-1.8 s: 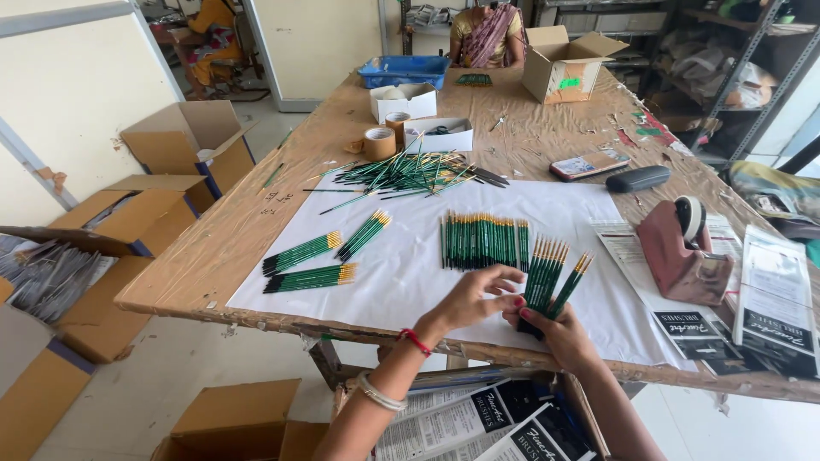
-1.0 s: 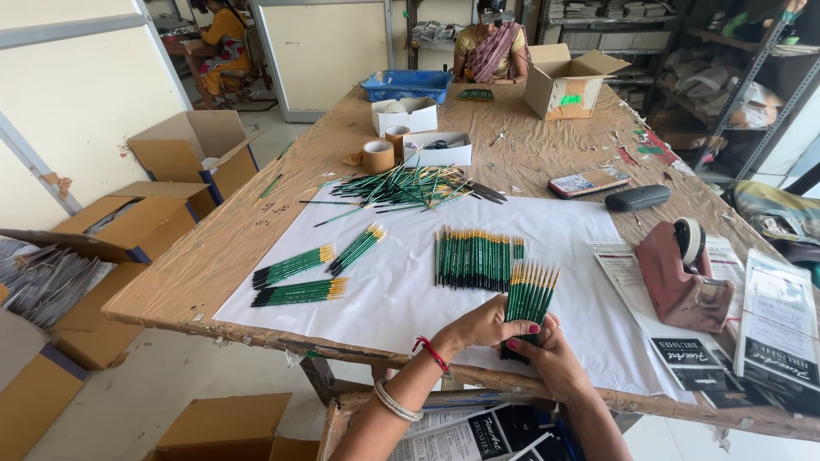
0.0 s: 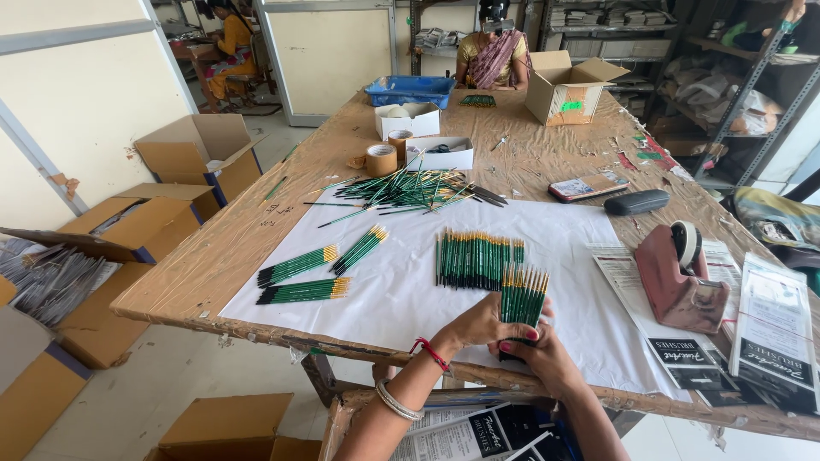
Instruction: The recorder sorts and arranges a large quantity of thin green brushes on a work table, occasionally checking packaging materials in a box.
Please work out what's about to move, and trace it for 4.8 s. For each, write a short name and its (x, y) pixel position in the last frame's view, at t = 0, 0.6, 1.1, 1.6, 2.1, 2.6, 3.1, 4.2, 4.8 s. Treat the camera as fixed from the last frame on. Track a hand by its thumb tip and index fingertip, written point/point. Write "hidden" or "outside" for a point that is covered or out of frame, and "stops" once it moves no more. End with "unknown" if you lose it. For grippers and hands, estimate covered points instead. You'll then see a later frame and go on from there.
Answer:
bunch of green brushes: (520, 305) (519, 306) (514, 315) (537, 309) (531, 311) (538, 312) (534, 309) (452, 297) (371, 291)
left hand: (537, 328)/(548, 312) (518, 308)/(522, 292) (480, 234)/(481, 229) (426, 207)/(442, 189) (511, 291)/(518, 287) (506, 277)/(520, 280) (540, 297)/(538, 291) (479, 279)/(472, 306) (384, 290)/(368, 274)
right hand: (504, 342)/(498, 340) (499, 342)/(492, 341) (500, 347)/(491, 340) (515, 334)/(506, 332) (511, 343)/(503, 331) (513, 339)/(501, 323) (516, 345)/(507, 329) (502, 346)/(492, 316) (512, 346)/(502, 329)

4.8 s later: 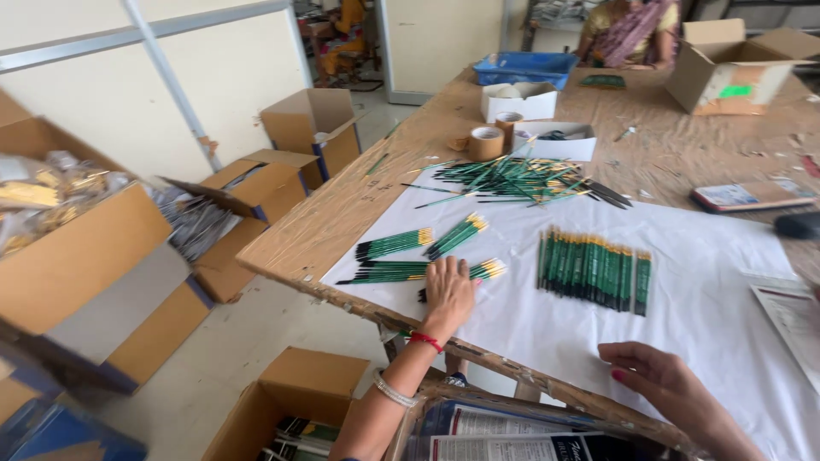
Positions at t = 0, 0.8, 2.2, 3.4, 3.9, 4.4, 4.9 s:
bunch of green brushes: hidden (649, 260) (633, 340) (634, 338) (626, 341) (633, 332) (625, 337)
single thin green brush: hidden hidden hidden hidden (639, 270) (573, 232) (516, 199)
left hand: (477, 279)/(462, 261) (488, 276)/(473, 259) (644, 388)/(643, 378) (634, 349)/(641, 334) (637, 270)/(638, 269) (649, 351)/(647, 338) (564, 205)/(567, 208)
right hand: (623, 369)/(610, 347) (640, 265)/(653, 265) (599, 383)/(597, 366) (599, 378)/(590, 362) (598, 379)/(587, 365) (600, 373)/(593, 358) (599, 376)/(586, 361)

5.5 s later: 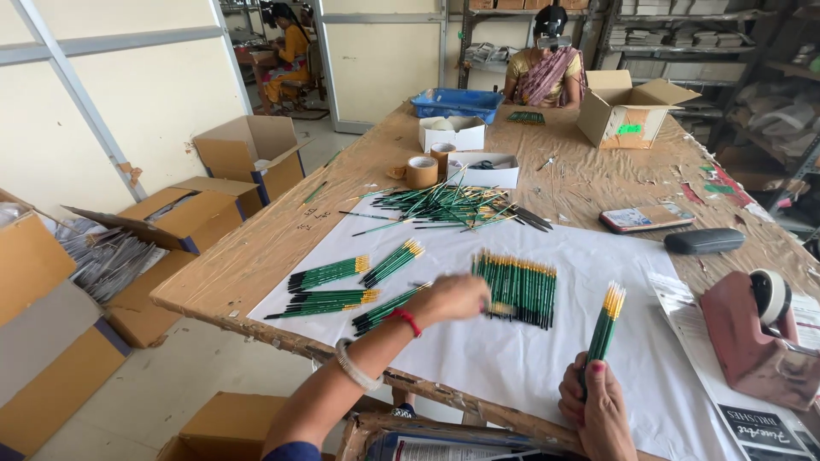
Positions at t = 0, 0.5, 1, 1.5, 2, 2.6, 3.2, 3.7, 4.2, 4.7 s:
bunch of green brushes: (601, 336) (598, 340) (580, 353) (573, 352) (572, 353) (575, 353) (569, 353) (560, 350) (548, 343) (492, 334)
right hand: (599, 357)/(580, 372) (592, 368)/(580, 380) (562, 384)/(549, 377) (551, 383)/(538, 370) (548, 385)/(534, 372) (547, 384)/(533, 367) (545, 384)/(536, 379) (546, 388)/(532, 370) (546, 395)/(532, 374) (554, 385)/(540, 368)

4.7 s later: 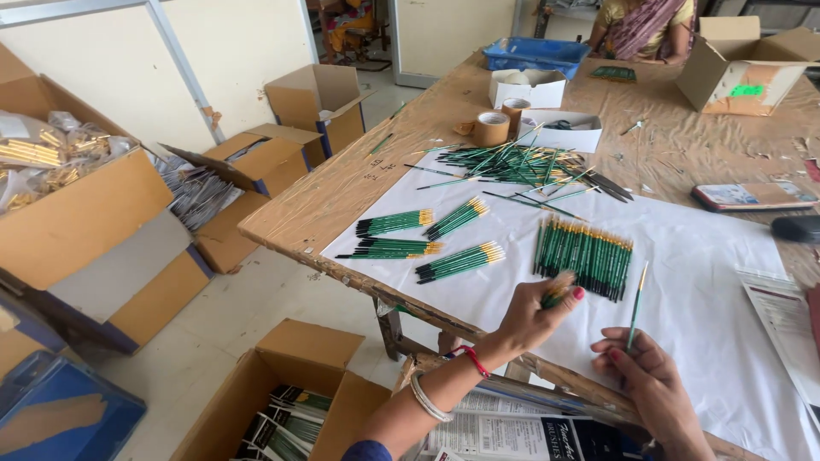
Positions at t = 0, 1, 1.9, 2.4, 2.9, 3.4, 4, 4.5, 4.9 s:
bunch of green brushes: (553, 296) (515, 301) (505, 298) stops
bunch of green brushes: hidden (642, 285) (670, 338) (642, 330) (640, 331) (637, 329) (644, 332) (640, 338) (670, 336)
left hand: (571, 294)/(551, 315) (540, 328)/(517, 287) (592, 308)/(604, 305) (642, 358)/(646, 350) (651, 373)/(654, 364) (649, 370)/(652, 360) (618, 320)/(615, 316) (567, 265)/(576, 264) (547, 302)/(554, 299)
right hand: (615, 356)/(602, 337) (621, 266)/(648, 274) (633, 354)/(617, 349) (611, 365)/(603, 357) (603, 369)/(601, 356) (604, 368)/(601, 358) (605, 366)/(597, 350) (604, 369)/(596, 354) (629, 352)/(614, 347)

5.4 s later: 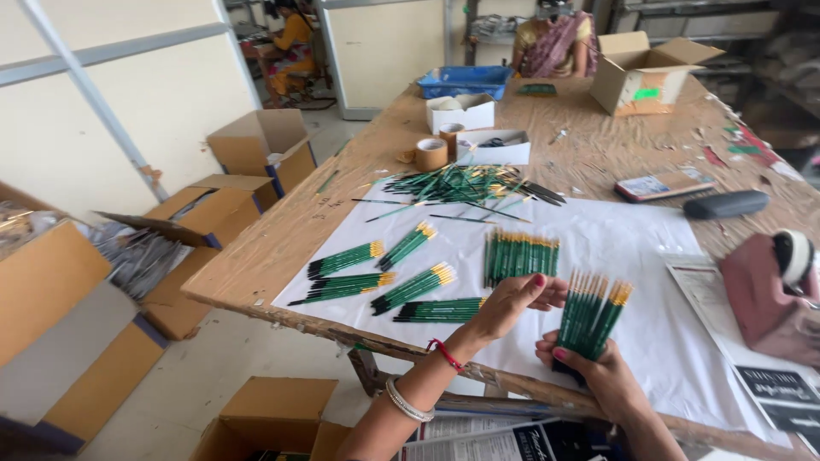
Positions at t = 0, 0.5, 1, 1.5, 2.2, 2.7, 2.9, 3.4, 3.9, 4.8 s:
bunch of green brushes: (589, 320) (578, 315) (577, 317) (574, 316) (570, 315) (578, 316) (575, 315) (581, 316) (580, 316) (547, 306)
left hand: (547, 282)/(565, 287) (592, 346)/(595, 335) (581, 346)/(583, 344) (590, 350)/(594, 334) (584, 348)/(598, 333) (548, 290)/(551, 290) (556, 294)/(554, 290) (556, 289)/(555, 296) (553, 283)/(557, 290) (562, 285)/(568, 287)
right hand: (558, 349)/(548, 338) (555, 353)/(551, 347) (552, 354)/(549, 342) (552, 356)/(548, 345) (551, 355)/(545, 351) (551, 352)/(542, 337) (551, 351)/(541, 337) (552, 351)/(539, 334) (551, 347)/(540, 329) (552, 349)/(540, 324)

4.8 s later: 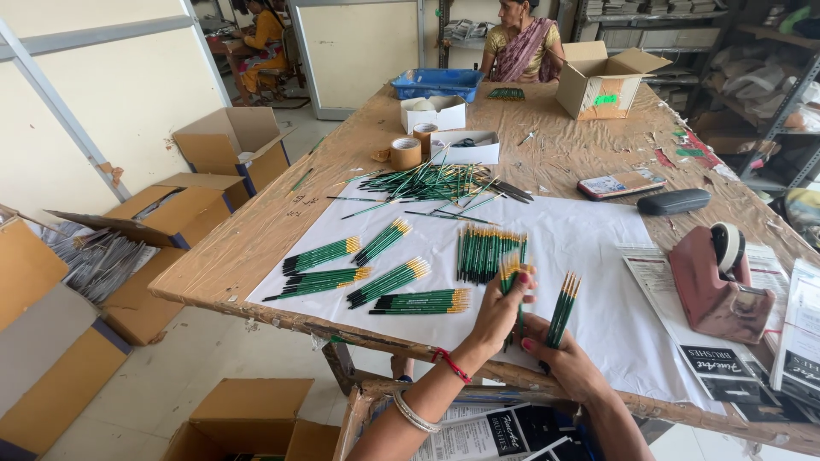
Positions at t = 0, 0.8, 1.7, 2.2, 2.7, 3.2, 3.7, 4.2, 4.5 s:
bunch of green brushes: (519, 301) (508, 328) (494, 306) (506, 318) stops
bunch of green brushes: (560, 318) (588, 268) (532, 247) (573, 315) (552, 313) (550, 315) (549, 315) (552, 314) (557, 315)
left hand: (532, 280)/(538, 282) (538, 351)/(502, 325) (526, 327)/(498, 314) (522, 297)/(535, 290) (572, 350)/(574, 335) (568, 348)/(578, 337) (521, 284)/(534, 285) (533, 292)/(536, 291) (547, 299)/(544, 299)
right hand: (524, 342)/(513, 319) (572, 288)/(564, 291) (526, 249)/(536, 250) (559, 322)/(547, 322) (534, 354)/(534, 334) (536, 355)/(540, 325) (532, 350)/(520, 340) stops

